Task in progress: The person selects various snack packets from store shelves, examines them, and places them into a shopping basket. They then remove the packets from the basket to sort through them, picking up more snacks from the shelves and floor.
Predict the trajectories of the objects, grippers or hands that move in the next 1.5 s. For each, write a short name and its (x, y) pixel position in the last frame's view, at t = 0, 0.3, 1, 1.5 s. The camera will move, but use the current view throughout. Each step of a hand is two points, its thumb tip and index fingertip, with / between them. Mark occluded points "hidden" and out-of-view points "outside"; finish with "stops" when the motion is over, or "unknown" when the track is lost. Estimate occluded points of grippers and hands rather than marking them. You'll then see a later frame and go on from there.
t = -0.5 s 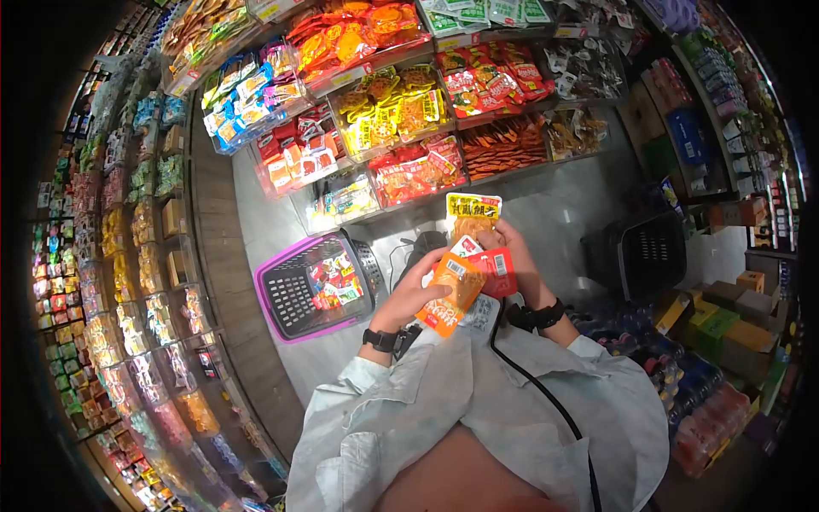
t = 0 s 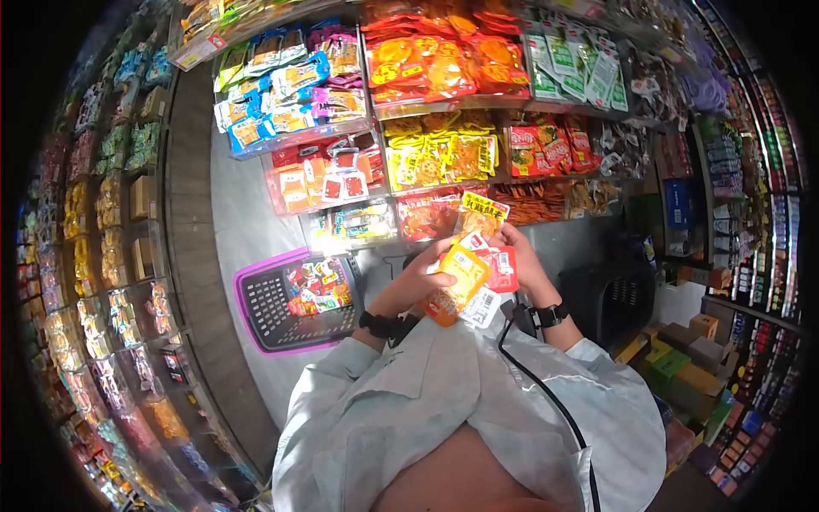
yellow snack packet: (480, 220) (441, 156) stops
red snack packet: (499, 269) (473, 207) (536, 207) (613, 235)
bunch of orange and white snack packets: (461, 282) (435, 231) (498, 238) (552, 280)
left hand: (454, 282)/(461, 242) (425, 227)/(418, 189) (493, 240)/(488, 211) (551, 279)/(546, 253)
right hand: (485, 236)/(485, 232) (466, 173)/(467, 160) (539, 212)/(532, 202) (605, 240)/(612, 233)

